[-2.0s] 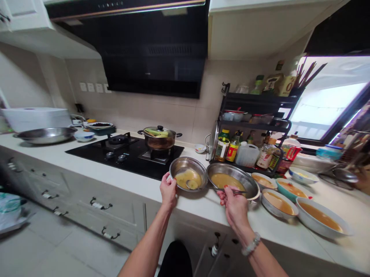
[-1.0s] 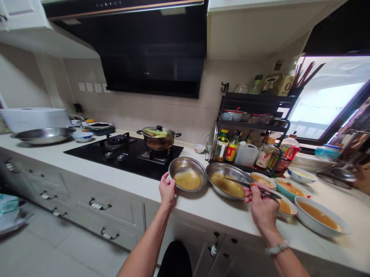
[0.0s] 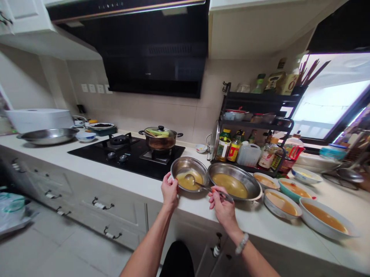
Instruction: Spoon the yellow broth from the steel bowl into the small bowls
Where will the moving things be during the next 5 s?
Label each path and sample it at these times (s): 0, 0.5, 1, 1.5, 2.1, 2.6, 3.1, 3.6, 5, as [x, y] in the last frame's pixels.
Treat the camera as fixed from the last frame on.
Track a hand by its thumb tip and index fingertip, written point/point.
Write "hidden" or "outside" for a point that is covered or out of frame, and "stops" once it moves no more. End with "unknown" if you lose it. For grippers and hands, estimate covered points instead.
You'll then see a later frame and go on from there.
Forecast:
steel ladle: [206, 188] [213, 186] [229, 183] [250, 190] [216, 186] [210, 185] [214, 184] stops
right hand: [214, 189]/[212, 189] [222, 184]/[223, 185] [240, 181]/[242, 182] [254, 193]/[252, 189] [222, 188]/[219, 186] [216, 183]/[215, 185] [221, 180]/[220, 183] [225, 180]/[226, 182] [224, 187]/[220, 184]

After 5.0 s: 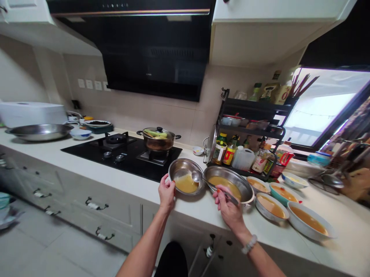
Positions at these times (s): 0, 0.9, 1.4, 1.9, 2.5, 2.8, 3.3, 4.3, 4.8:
steel ladle: [212, 185] [215, 185] [241, 186] [237, 188] [203, 189] [208, 187] [216, 184] [228, 185] [205, 189]
right hand: [219, 191]/[216, 187] [225, 183]/[225, 184] [251, 183]/[251, 185] [241, 196]/[236, 190] [212, 187]/[211, 188] [217, 184]/[217, 185] [227, 181]/[228, 183] [235, 191]/[231, 187] [214, 187]/[214, 188]

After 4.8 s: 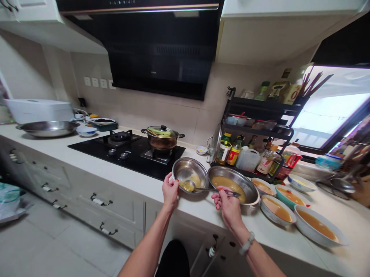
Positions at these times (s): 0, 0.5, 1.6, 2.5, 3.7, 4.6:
steel ladle: [209, 189] [215, 187] [248, 191] [212, 190] [250, 193] [210, 192]
right hand: [220, 188]/[218, 188] [225, 184]/[225, 185] [250, 200]/[246, 193] [222, 188]/[221, 188] [255, 197]/[253, 193] [219, 193]/[217, 192]

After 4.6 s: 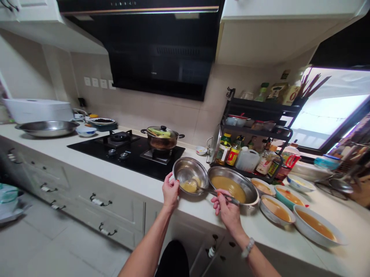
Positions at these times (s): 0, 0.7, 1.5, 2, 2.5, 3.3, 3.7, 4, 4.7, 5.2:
steel ladle: [210, 192] [215, 189] [251, 194] [215, 188] [214, 191] [243, 188] [252, 196] [231, 190] [214, 191] [218, 190]
right hand: [219, 192]/[216, 191] [226, 187]/[226, 188] [254, 198]/[253, 193] [223, 195]/[219, 191] [224, 189]/[222, 190] [254, 188]/[254, 189] [255, 202]/[251, 197] [239, 199]/[235, 193] [222, 190]/[221, 190] [228, 189]/[228, 190]

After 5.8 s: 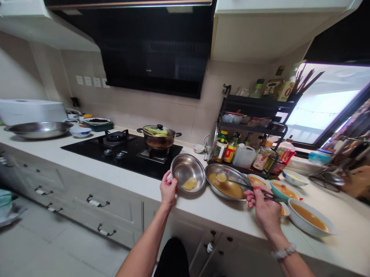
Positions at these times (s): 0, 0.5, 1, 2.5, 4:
steel ladle: [246, 187] [231, 187] [208, 190] [245, 193] [220, 185]
right hand: [253, 187]/[252, 186] [238, 198]/[235, 191] [214, 191]/[212, 189] [250, 201]/[246, 194] [231, 183]/[231, 184]

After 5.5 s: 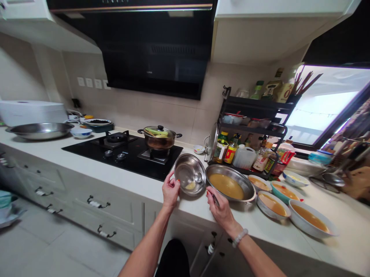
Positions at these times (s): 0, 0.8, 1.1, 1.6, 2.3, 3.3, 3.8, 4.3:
steel ladle: [206, 187] [222, 184] [243, 186] [251, 200] [304, 226] [266, 201] [258, 194] [256, 192]
left hand: [179, 179]/[175, 171] [178, 178]/[173, 171] [177, 178]/[172, 172] [175, 178]/[169, 173] [192, 193]/[187, 183] [265, 196]/[263, 198] [254, 189]/[255, 189] [253, 188]/[253, 188]
right hand: [208, 195]/[205, 191] [233, 183]/[233, 184] [252, 186]/[249, 186] [259, 210]/[253, 203] [309, 230]/[301, 225] [355, 254]/[346, 247] [336, 244]/[333, 244] [337, 243]/[334, 245]

